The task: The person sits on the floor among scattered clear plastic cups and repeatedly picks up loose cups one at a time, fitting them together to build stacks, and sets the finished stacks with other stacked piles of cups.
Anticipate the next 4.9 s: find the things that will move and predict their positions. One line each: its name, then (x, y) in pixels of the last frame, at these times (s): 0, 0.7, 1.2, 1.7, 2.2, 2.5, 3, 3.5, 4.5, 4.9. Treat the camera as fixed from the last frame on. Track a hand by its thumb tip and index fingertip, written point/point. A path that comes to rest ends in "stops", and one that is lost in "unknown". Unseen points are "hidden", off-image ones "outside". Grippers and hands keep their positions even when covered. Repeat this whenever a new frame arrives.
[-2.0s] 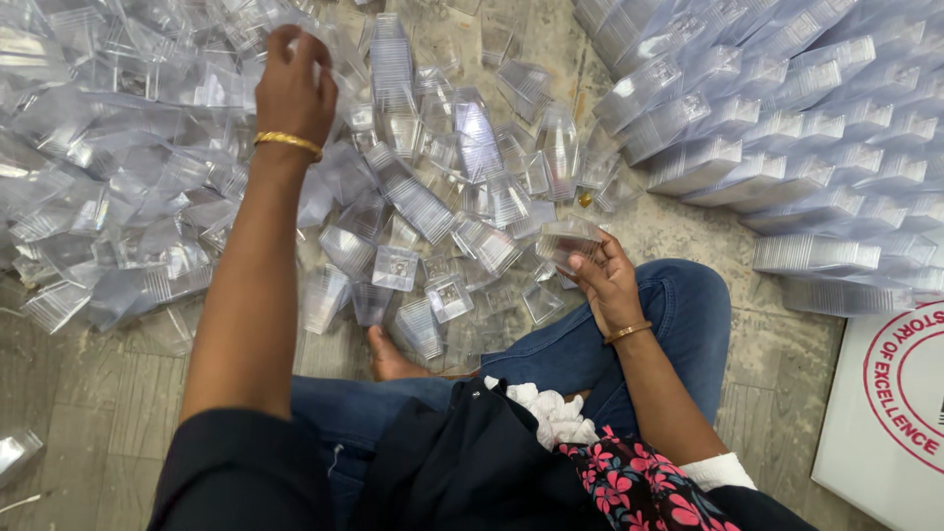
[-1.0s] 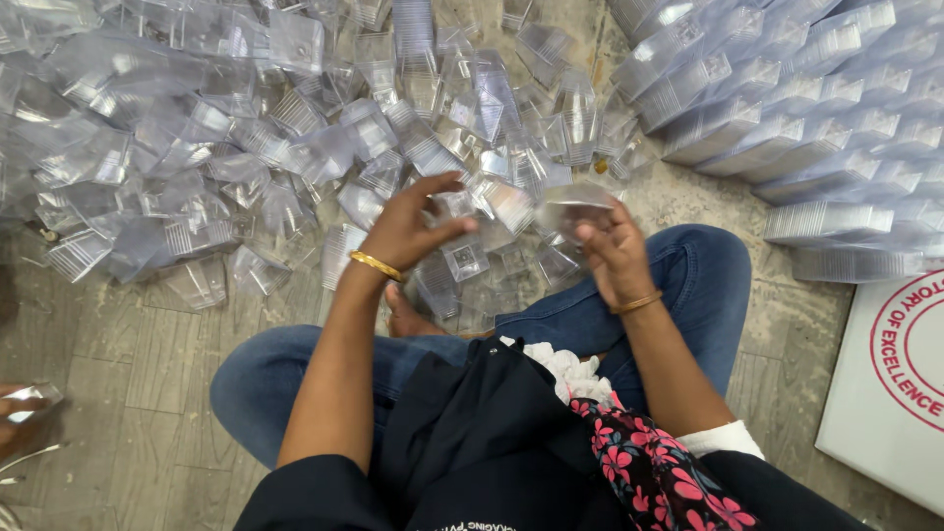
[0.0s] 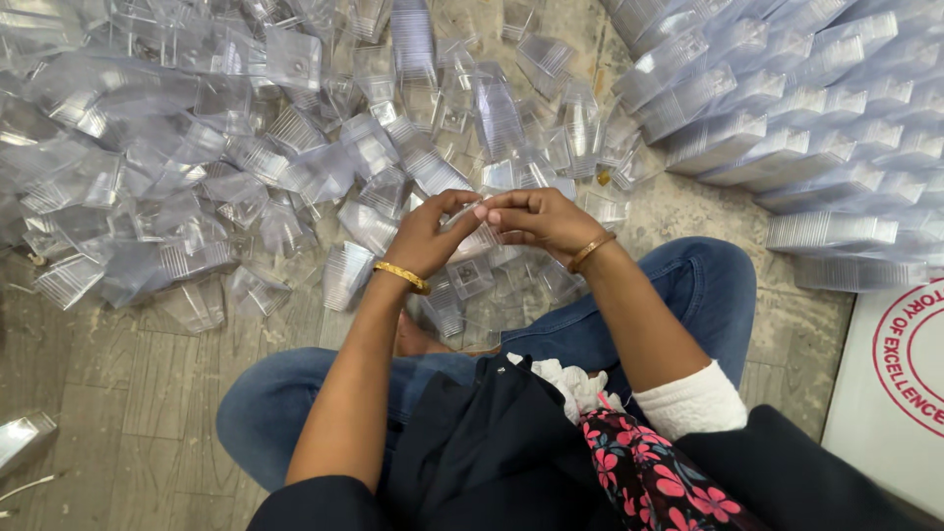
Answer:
stack of clear plastic cups: (469, 236) (416, 211) (426, 203) (425, 203) (484, 243) (456, 221) (420, 200) (414, 197) (356, 212) (384, 240)
clear plastic cup: hidden hidden (596, 155) (605, 167) (546, 201) hidden hidden hidden hidden hidden
short stack of clear plastic cups: hidden hidden hidden hidden hidden hidden (567, 156) (574, 158) (541, 190) (551, 187)
left hand: (477, 217)/(470, 198) (410, 168)/(413, 160) (424, 169)/(421, 159) (428, 168)/(424, 156) (496, 218)/(498, 209) (451, 179)/(464, 182) (394, 152)/(412, 158) (392, 149)/(408, 155) (321, 170)/(339, 179) (370, 195)/(380, 204)
right hand: (496, 215)/(485, 202) (570, 156)/(567, 122) (590, 184)/(609, 168) (590, 194)/(616, 143) (569, 223)/(559, 201) (547, 203)/(542, 180) (597, 147)/(598, 141) (602, 157)/(605, 150) (552, 196)/(551, 198) (566, 187)/(557, 183)

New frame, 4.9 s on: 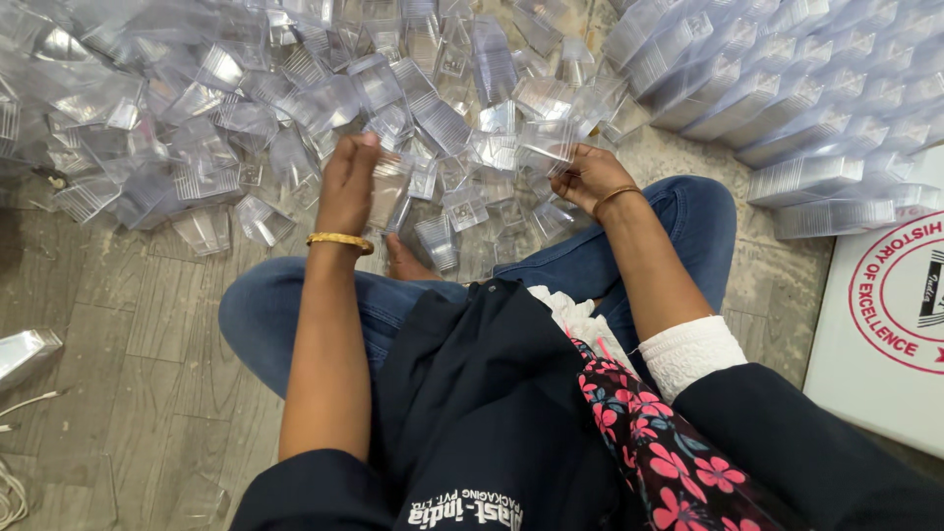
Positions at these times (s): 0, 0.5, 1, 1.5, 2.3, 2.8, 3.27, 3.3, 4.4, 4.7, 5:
stack of clear plastic cups: (385, 189) (450, 191) (470, 209) (470, 194) (439, 192) (446, 191) (434, 187) (435, 186) (446, 187) stops
short stack of clear plastic cups: (546, 155) (520, 174) (505, 187) (497, 168) hidden hidden hidden hidden hidden hidden hidden
clear plastic cup: hidden hidden hidden hidden hidden hidden (319, 12) (319, 12) (467, 136) (478, 138) (481, 136)
left hand: (373, 142)/(382, 154) (470, 175)/(463, 147) (484, 190)/(484, 172) (483, 194)/(464, 167) (454, 160)/(447, 162) (432, 136)/(450, 150) (402, 136)/(425, 157) (403, 137)/(426, 158) (440, 139)/(447, 153) (449, 144)/(454, 156) (453, 147)/(459, 159)
right hand: (559, 155)/(551, 151) (539, 169)/(533, 172) (523, 192)/(517, 201) (518, 177)/(513, 188) (567, 112)/(568, 98) (481, 169)/(452, 158) (333, 51)/outside (327, 51)/outside (485, 154)/(481, 127) (495, 145)/(489, 135) (498, 138)/(492, 136)

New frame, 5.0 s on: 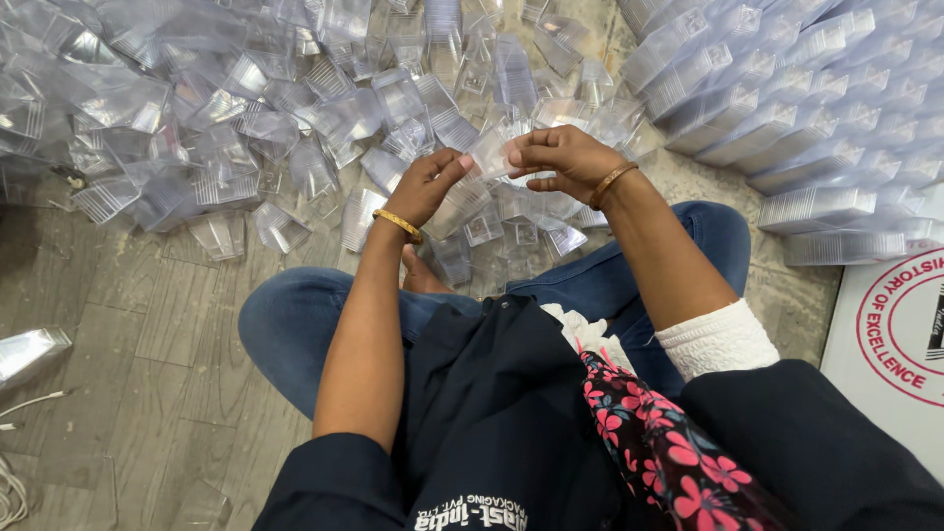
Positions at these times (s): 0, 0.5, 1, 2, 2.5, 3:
stack of clear plastic cups: (457, 207) (464, 217) (463, 220) (435, 149) (416, 138) (420, 130)
clear plastic cup: (497, 152) (492, 184) hidden hidden hidden hidden
left hand: (468, 161)/(472, 172) (482, 178)/(476, 182) (479, 193)/(464, 190) (411, 81)/(427, 96) (381, 100)/(404, 101) (388, 98)/(406, 94)
right hand: (514, 155)/(507, 152) (507, 188)/(500, 184) (504, 188)/(493, 181) (534, 81)/(540, 65) outside (512, 12)/(525, 1)

